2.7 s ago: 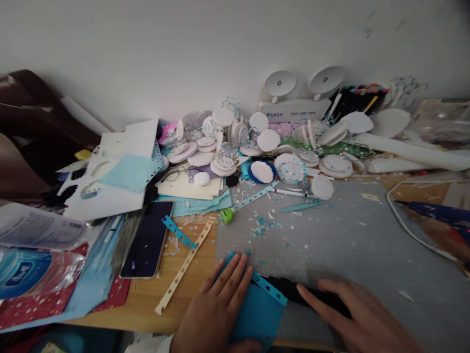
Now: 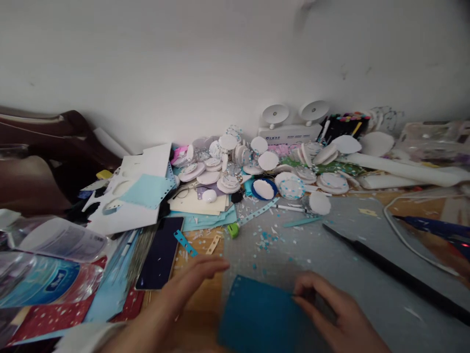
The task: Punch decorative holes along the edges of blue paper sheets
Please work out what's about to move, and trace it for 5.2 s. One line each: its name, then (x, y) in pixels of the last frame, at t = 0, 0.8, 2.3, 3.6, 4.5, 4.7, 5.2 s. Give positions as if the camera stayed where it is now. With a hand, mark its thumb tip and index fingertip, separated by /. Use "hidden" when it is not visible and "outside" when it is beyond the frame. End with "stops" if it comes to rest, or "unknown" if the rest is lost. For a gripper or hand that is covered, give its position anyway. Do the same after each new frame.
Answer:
blue paper sheet: (263, 318) (242, 313) (258, 299) (254, 292) (254, 291) (254, 291) (257, 296)
green hole punch: (233, 230) (263, 231) (285, 230) (271, 268) stops
left hand: (210, 349)/(208, 283) (233, 279)/(229, 296) (262, 268)/(258, 285) (257, 263)/(254, 281) (253, 266)/(247, 284) (254, 267)/(252, 282) (255, 268)/(255, 282)
right hand: (296, 296)/(299, 306) (263, 231)/(257, 224) (275, 231)/(268, 224) (267, 280)/(259, 255) (262, 281)/(256, 253) (261, 284)/(254, 258) (267, 276)/(264, 268)

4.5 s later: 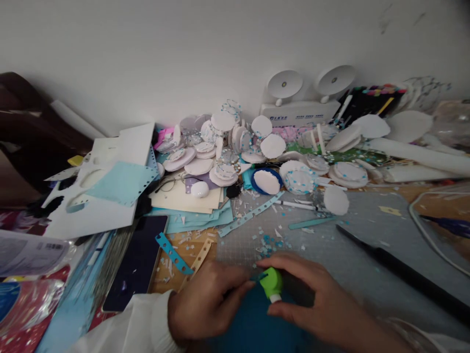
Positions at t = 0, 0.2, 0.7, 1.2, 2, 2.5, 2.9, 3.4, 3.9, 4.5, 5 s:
blue paper sheet: (253, 322) (254, 323) (257, 328) (265, 352) (257, 343) (255, 334) (252, 329) (251, 332) (255, 338) (252, 335) (244, 337)
green hole punch: (271, 283) (269, 287) (273, 285) (283, 285) (276, 277) (279, 285) (287, 268) (276, 285) (280, 286) (277, 283) (277, 289)
left hand: (253, 287)/(244, 309) (254, 288)/(250, 307) (255, 289)/(254, 305) (304, 322)/(272, 290) (296, 317)/(261, 281) (259, 289)/(245, 306) (250, 280)/(228, 300) (254, 282)/(237, 301) (275, 298)/(253, 297) (295, 328)/(273, 289) (269, 289)/(245, 300)
right hand: (264, 308)/(256, 265) (262, 315)/(253, 273) (270, 300)/(267, 288) (284, 296)/(275, 286) (273, 288)/(268, 276) (276, 308)/(266, 276) (282, 284)/(271, 258) (269, 306)/(263, 275) (274, 301)/(270, 287) (276, 295)/(268, 289) (269, 313)/(265, 291)

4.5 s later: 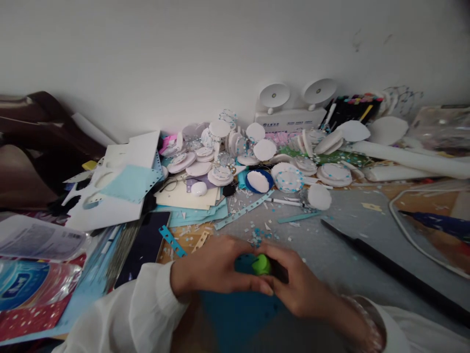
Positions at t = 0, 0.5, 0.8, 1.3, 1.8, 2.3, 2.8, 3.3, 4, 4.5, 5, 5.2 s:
blue paper sheet: (238, 304) (231, 303) (228, 303) (233, 316) (236, 312) (235, 311) (244, 310) (240, 294) (244, 295) (246, 300) (247, 298) (243, 301)
green hole punch: (261, 265) (261, 269) (260, 272) (262, 270) (262, 265) (260, 268) (262, 277) (244, 274) (249, 273) (253, 282) (254, 279) (249, 277)
left hand: (273, 297)/(259, 270) (253, 267)/(234, 277) (249, 263)/(227, 274) (274, 301)/(263, 272) (272, 293)/(263, 271) (258, 261)/(249, 275) (258, 289)/(258, 269) (236, 283)/(244, 265) (245, 282)/(248, 266) (251, 285)/(252, 272) (250, 284)/(253, 271) (251, 293)/(248, 273)
right hand: (261, 275)/(254, 270) (252, 286)/(252, 272) (251, 288)/(253, 275) (266, 282)/(257, 274) (269, 277)/(255, 268) (251, 280)/(251, 270) (256, 280)/(253, 266) (275, 243)/(257, 238) (263, 275)/(252, 271) (264, 269)/(260, 282) (271, 249)/(262, 250) (275, 257)/(259, 247)

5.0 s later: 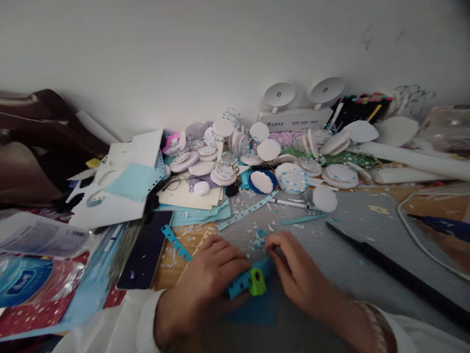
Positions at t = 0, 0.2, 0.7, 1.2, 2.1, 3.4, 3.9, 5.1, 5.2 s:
blue paper sheet: (250, 301) (247, 304) (246, 310) (245, 305) (244, 309) (246, 313) (238, 309) (238, 316) (238, 311)
green hole punch: (257, 281) (253, 279) (262, 268) (265, 267) (264, 271) (267, 264) stops
left hand: (253, 286)/(257, 273) (255, 296)/(251, 275) (257, 271)/(256, 281) (244, 260)/(247, 275) (246, 268)/(251, 277) (279, 296)/(263, 263) (240, 259)/(246, 264) (280, 307)/(260, 261) (272, 292)/(261, 261)
right hand: (275, 251)/(266, 252) (279, 259)/(263, 249) (256, 296)/(253, 265) (259, 291)/(255, 261) (258, 297)/(250, 261) (263, 273)/(260, 268) (260, 279)/(259, 254) (260, 274)/(258, 266) (256, 275)/(258, 268)

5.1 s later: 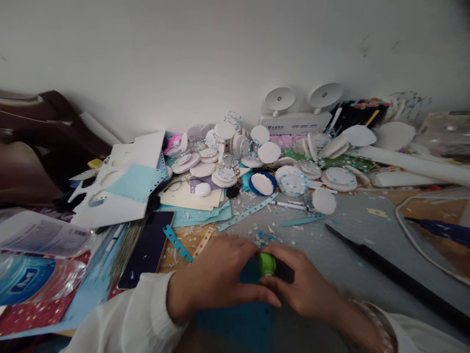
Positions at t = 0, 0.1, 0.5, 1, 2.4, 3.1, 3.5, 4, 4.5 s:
blue paper sheet: (239, 316) (239, 310) (250, 305) (249, 307) (247, 313) (255, 293) (255, 288) (251, 307) (264, 309)
green hole punch: (267, 265) (266, 263) (276, 237) (285, 261) (293, 266) (306, 285) (307, 289) (305, 273) (308, 237)
left hand: (281, 306)/(260, 262) (272, 292)/(261, 261) (247, 267)/(254, 263) (241, 270)/(255, 259) (260, 279)/(264, 274) (260, 269)/(257, 261) (249, 266)/(260, 265) (253, 275)/(261, 274) (245, 265)/(254, 255)
right hand: (261, 274)/(259, 267) (257, 275)/(259, 268) (278, 237)/(263, 234) (265, 263)/(264, 263) (269, 266)/(273, 279) (280, 264)/(276, 269) (283, 277)/(271, 276) (278, 258)/(273, 257) (291, 229)/(281, 221)

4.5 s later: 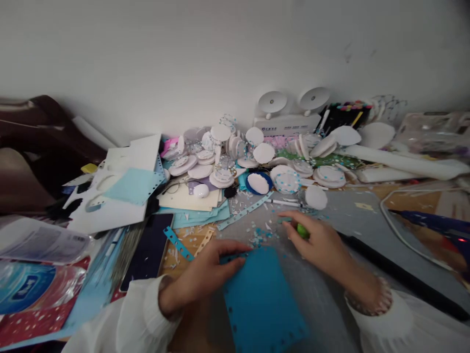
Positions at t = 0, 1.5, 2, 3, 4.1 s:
green hole punch: (303, 231) (319, 232) stops
left hand: (245, 261)/(253, 251) (167, 234)/(145, 230) (122, 237)/(132, 229) (126, 262)/(138, 238) (136, 270)/(155, 248)
right hand: (287, 225)/(277, 218) (288, 274)/(285, 276) stops

